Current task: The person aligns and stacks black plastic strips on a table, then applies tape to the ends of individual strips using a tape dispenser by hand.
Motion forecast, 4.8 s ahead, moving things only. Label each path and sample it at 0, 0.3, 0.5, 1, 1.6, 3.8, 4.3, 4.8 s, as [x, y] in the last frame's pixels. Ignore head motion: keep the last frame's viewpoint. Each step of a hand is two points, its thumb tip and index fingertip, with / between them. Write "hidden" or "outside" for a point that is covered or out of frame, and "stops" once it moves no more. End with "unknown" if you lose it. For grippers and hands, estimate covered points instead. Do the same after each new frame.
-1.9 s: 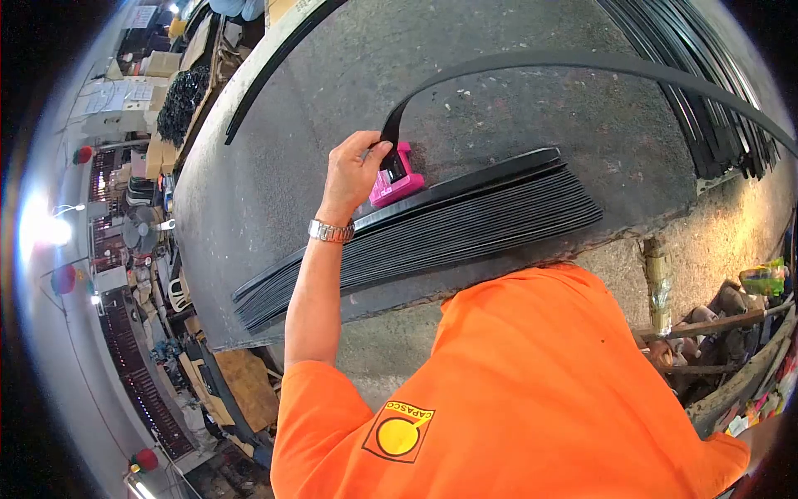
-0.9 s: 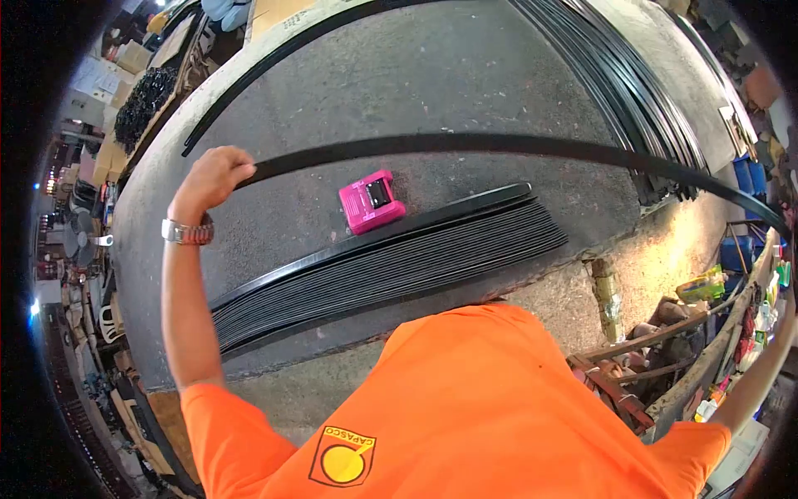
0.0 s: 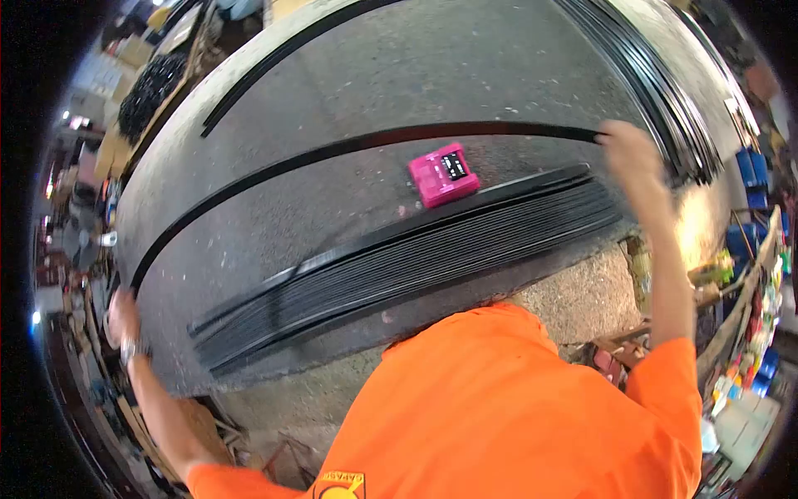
long black strip: [330, 151] [216, 262] [221, 282] [264, 252] [374, 194] hidden [672, 146] [637, 133]
left hand: [126, 298]/[124, 292] [125, 411]/[126, 418] [141, 427]/[143, 434] [150, 413]/[151, 420] [197, 335]/[197, 339] unknown
right hand: [606, 135]/[608, 132] [406, 190]/[399, 184] [384, 200]/[377, 193] [428, 179]/[425, 173] [557, 145]/[561, 144] unknown

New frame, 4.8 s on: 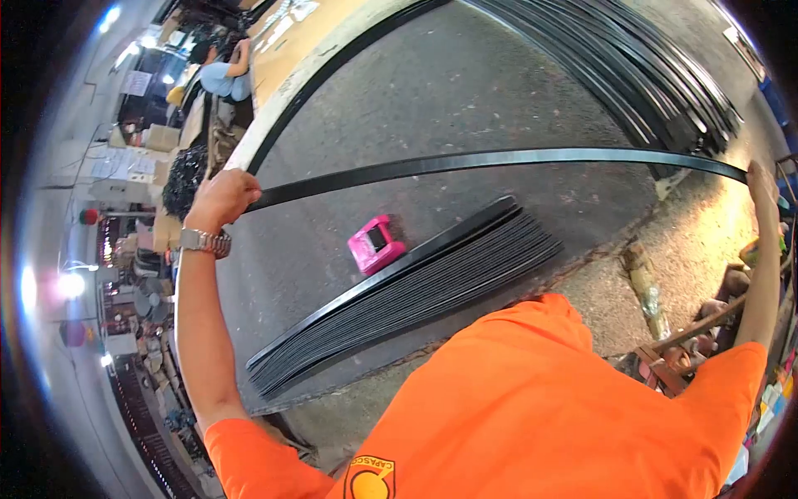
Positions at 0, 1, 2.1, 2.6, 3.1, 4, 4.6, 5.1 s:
long black strip: [517, 156] [529, 152] [585, 164] [601, 167] [610, 157] [499, 145] [374, 176] [378, 185]
left hand: [256, 195]/[253, 194] [247, 143]/[244, 139] [324, 52]/[318, 50] [348, 26]/[335, 25] [323, 16]/[315, 15] [211, 169]/[210, 170] [187, 313]/[185, 311] [200, 309]/[202, 310]
right hand: [754, 171]/[756, 170] [766, 214]/[767, 213] [784, 298]/[784, 297] [778, 329]/[779, 326] [774, 326]/[773, 323] [745, 245]/[747, 246] [623, 126]/[631, 122] [532, 38]/[539, 33]

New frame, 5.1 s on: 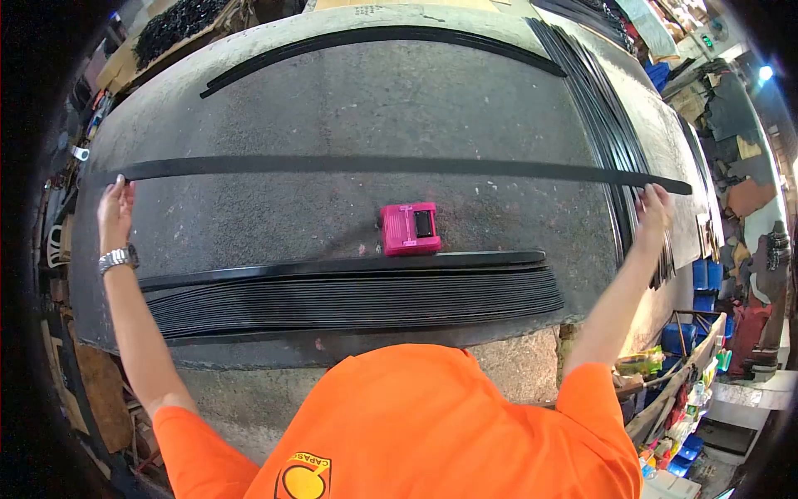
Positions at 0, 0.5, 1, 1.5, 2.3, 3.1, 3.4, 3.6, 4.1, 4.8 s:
long black strip: [393, 163] [391, 147] [384, 145] stops
left hand: [120, 180]/[121, 181] [189, 245]/[195, 242] [66, 271]/[66, 223] unknown
right hand: [646, 185]/[649, 185] [567, 211]/[562, 209] [545, 232]/[550, 222] [596, 254]/[602, 242] [604, 294]/[610, 286] [601, 279]/[616, 270] stops

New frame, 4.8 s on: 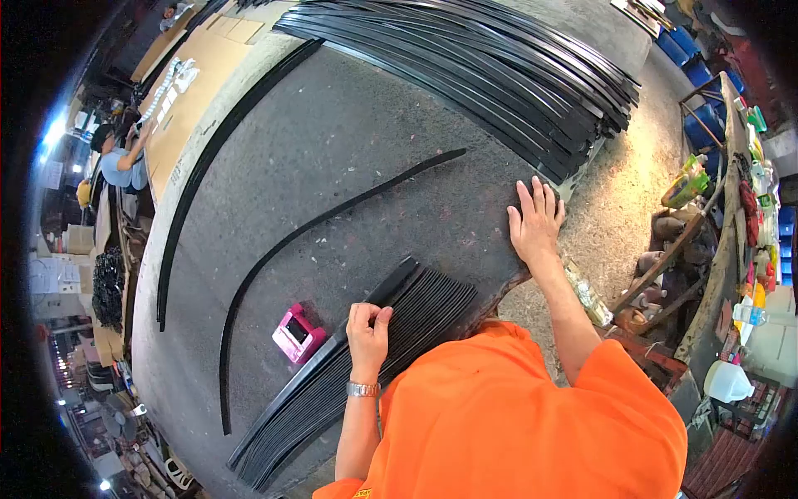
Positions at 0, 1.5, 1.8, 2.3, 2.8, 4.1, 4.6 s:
long black strip: [277, 248] [277, 248] [277, 248] [277, 248] [277, 248] [296, 243] [299, 254]
left hand: [389, 308]/[379, 316] [397, 306]/[387, 311] [396, 308]/[386, 313] [394, 307]/[384, 312] [385, 305]/[378, 305] [279, 254]/[276, 244] [282, 262]/[280, 256]

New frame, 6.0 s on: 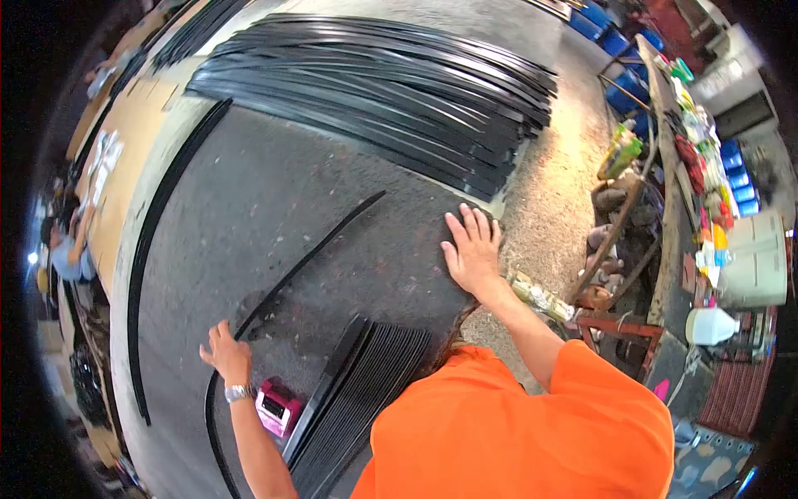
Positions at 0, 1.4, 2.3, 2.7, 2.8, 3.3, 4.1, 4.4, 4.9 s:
left hand: [235, 341]/[226, 325] [343, 352]/[336, 363] [344, 353]/[338, 364] [345, 352]/[338, 363] [345, 352]/[339, 363] [340, 350]/[335, 361] [347, 355]/[341, 366] [330, 349]/[328, 363] [333, 331]/[329, 341]

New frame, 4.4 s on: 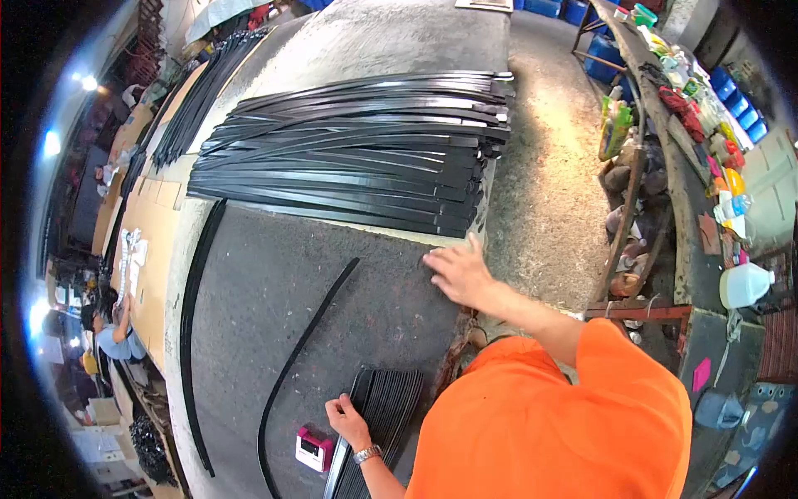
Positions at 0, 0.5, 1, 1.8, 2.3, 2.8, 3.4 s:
long black strip: hidden [340, 131] [340, 131] [340, 131] [335, 121] [306, 141] [323, 180]
left hand: [342, 396]/[343, 407] [341, 382]/[341, 390] [429, 320]/[423, 324] [411, 308]/[410, 321] [420, 310]/[416, 326] [432, 251]/[434, 255] [451, 223]/[460, 228]
right hand: [437, 280]/[431, 257] [442, 175]/[439, 162] [436, 164]/[434, 150] [432, 143]/[432, 122] [436, 139]/[436, 129] [435, 174]/[434, 171] [470, 219]/[463, 224]

